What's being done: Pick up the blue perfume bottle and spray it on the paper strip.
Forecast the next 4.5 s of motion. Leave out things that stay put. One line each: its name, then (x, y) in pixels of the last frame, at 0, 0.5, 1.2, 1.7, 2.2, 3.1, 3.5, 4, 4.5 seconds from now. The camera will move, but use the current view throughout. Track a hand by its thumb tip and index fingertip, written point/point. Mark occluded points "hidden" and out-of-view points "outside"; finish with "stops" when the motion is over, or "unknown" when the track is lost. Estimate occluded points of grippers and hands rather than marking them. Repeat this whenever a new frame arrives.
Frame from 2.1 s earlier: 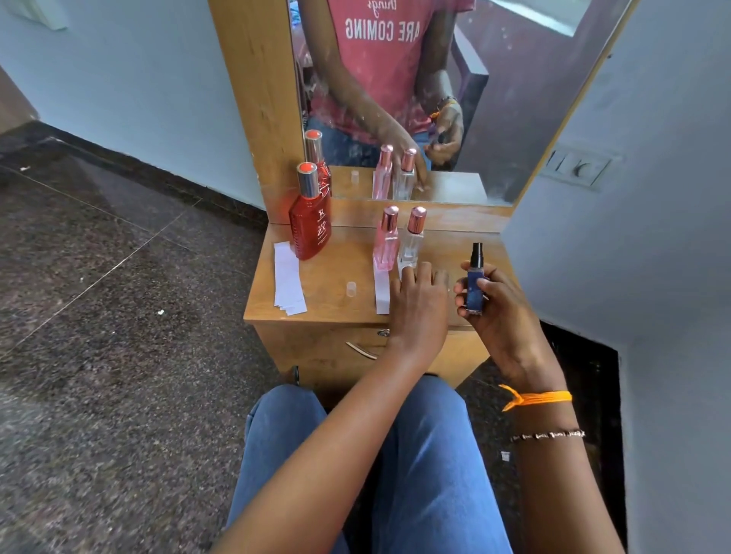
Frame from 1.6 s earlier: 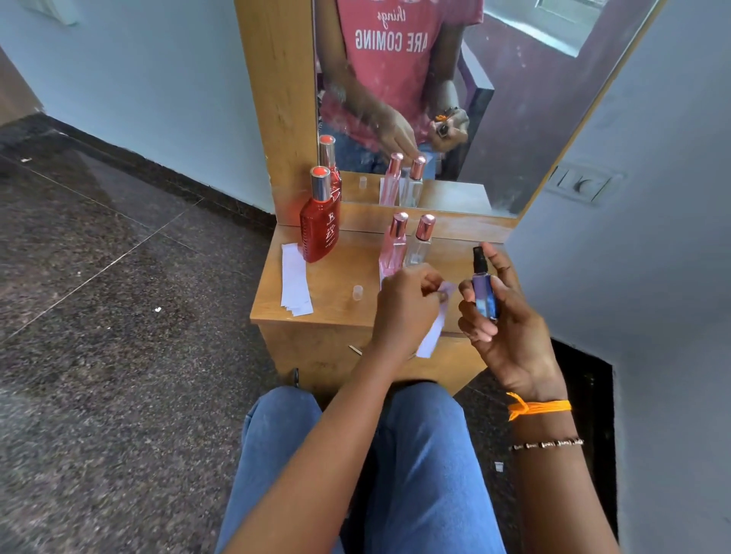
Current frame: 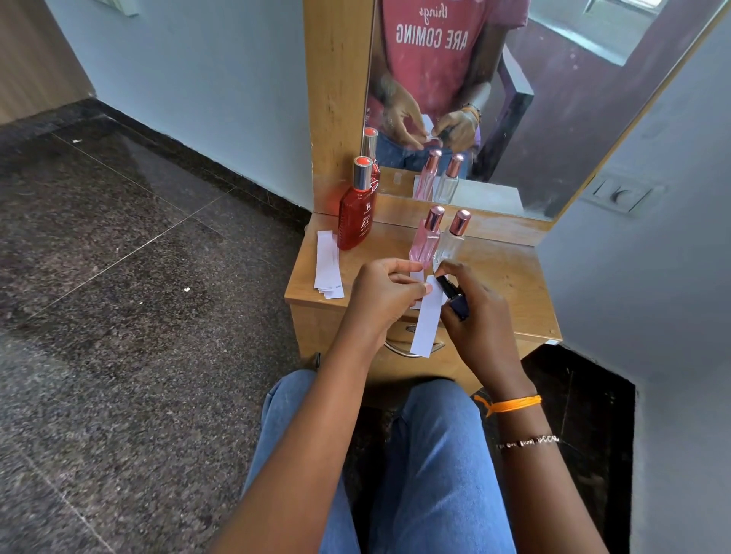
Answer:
small blue perfume bottle: (456, 300) (475, 289) (488, 267) (487, 260) (494, 263) (454, 296) (484, 297) (486, 244) (470, 247)
white paper strip: (428, 316) (427, 315) (457, 289) (465, 287) stops
small clear plastic cap: hidden hidden hidden hidden (391, 275) (445, 272) (491, 265) (500, 223) (478, 228)
left hand: (430, 285)/(423, 266) (425, 282)/(418, 262) (394, 277)/(400, 250) (390, 286)/(390, 261) (398, 275)/(400, 265) (427, 263)/(430, 255) (429, 275)/(440, 267) (453, 310)/(472, 294) (445, 318)/(470, 303)
right hand: (441, 301)/(436, 263) (448, 281)/(470, 259) (464, 267)/(493, 250) (469, 260)/(493, 240) (474, 258)/(500, 240) (428, 285)/(438, 259) (483, 289)/(489, 257) (481, 247)/(501, 224) (466, 253)/(484, 224)

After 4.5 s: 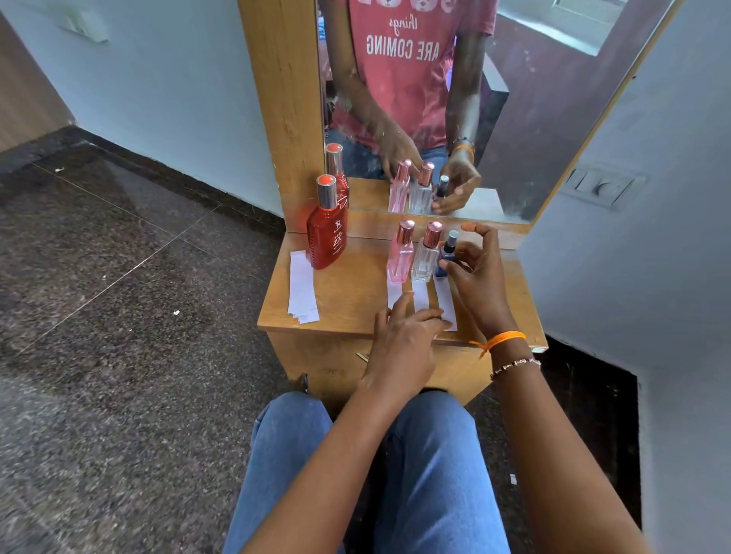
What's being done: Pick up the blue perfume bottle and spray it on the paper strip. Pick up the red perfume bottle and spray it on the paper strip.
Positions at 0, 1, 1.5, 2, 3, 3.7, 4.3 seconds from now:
large red perfume bottle: (327, 233) (327, 233) (327, 233) (327, 233) (327, 233) (337, 228) (387, 287)
white paper strip: hidden hidden (300, 282) (300, 280) (322, 285) (306, 293) (351, 301)
silver cap with red top: (327, 190) (327, 190) (327, 190) (327, 190) (327, 190) (340, 192) (401, 245)
left hand: (425, 334)/(450, 316) (367, 323)/(389, 301) (293, 310)/(284, 287) (298, 315)/(293, 287) (312, 270)/(301, 247) (296, 283)/(293, 275) (343, 290)/(348, 271)
right hand: (444, 263)/(459, 233) (396, 311)/(392, 274) (321, 292)/(323, 294) (301, 277)/(308, 286) (321, 290)/(331, 274) (324, 237)/(351, 212) (370, 298)/(398, 256)

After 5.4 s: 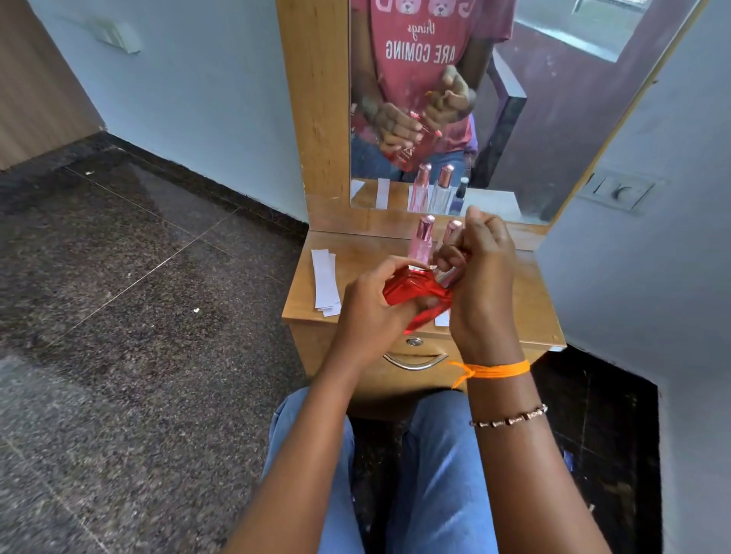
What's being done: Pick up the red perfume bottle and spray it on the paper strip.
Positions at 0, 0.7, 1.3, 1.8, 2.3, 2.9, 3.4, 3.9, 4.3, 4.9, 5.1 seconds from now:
large red perfume bottle: (416, 295) (425, 336) (428, 314) (438, 334) (434, 344) (447, 316) (431, 298) (430, 298) (443, 319) (438, 332) (437, 336)
white paper strip: hidden (378, 280) (378, 280) (378, 278) (388, 298) (390, 307) (397, 307) (393, 309) (387, 295) (388, 282) (392, 275)
silver cap with red top: (449, 271) (509, 287) (503, 303) stops
left hand: (441, 300)/(431, 264) (432, 328)/(429, 302) (438, 293)/(428, 277) (376, 276)/(374, 255) (390, 281)/(379, 263) (395, 285)/(397, 271) (399, 284)/(402, 268) (399, 287)/(401, 273) (388, 276)/(380, 262) (387, 268)/(379, 257) (385, 260)/(380, 245)
right hand: (468, 208)/(466, 232) (500, 295)/(507, 269) (432, 321)/(453, 266) (426, 331)/(448, 271) (418, 328)/(441, 275) (422, 308)/(445, 253) (426, 306)/(421, 257) (423, 309)/(420, 260) (424, 319)/(437, 269) (419, 328)/(432, 276) (414, 330)/(435, 277)

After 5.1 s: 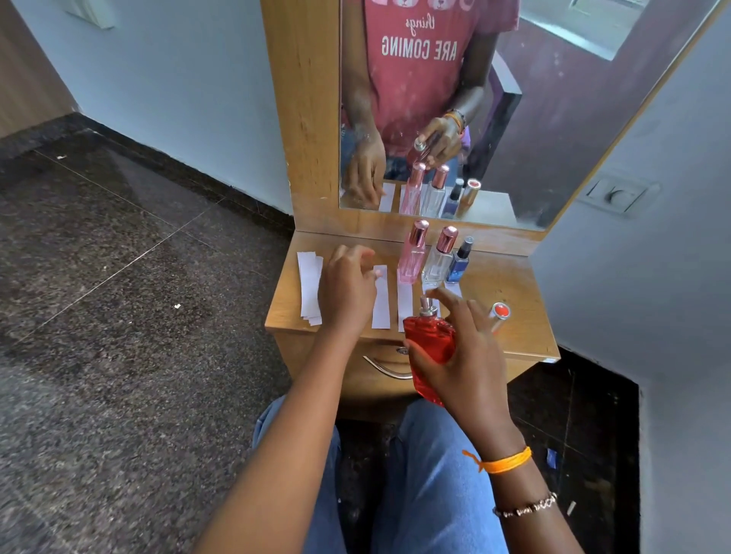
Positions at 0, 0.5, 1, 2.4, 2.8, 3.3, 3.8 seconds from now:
large red perfume bottle: (429, 351) (422, 340) (420, 340) (393, 319) (399, 291) (391, 259) (390, 257)
silver cap with red top: (497, 315) (486, 301) (475, 285) (405, 267) (414, 250) (402, 221) (398, 214)
left hand: (376, 265)/(370, 250) (440, 340)/(432, 300) (443, 342)/(433, 298) (399, 316)/(402, 279) (368, 275)/(367, 259) (331, 291)/(348, 283) (326, 297)/(344, 288)
right hand: (406, 343)/(429, 289) (471, 298)/(461, 286) (479, 287)/(476, 263) (409, 343)/(411, 321) (400, 316)/(413, 309) (378, 273)/(393, 270) (377, 270)/(400, 257)

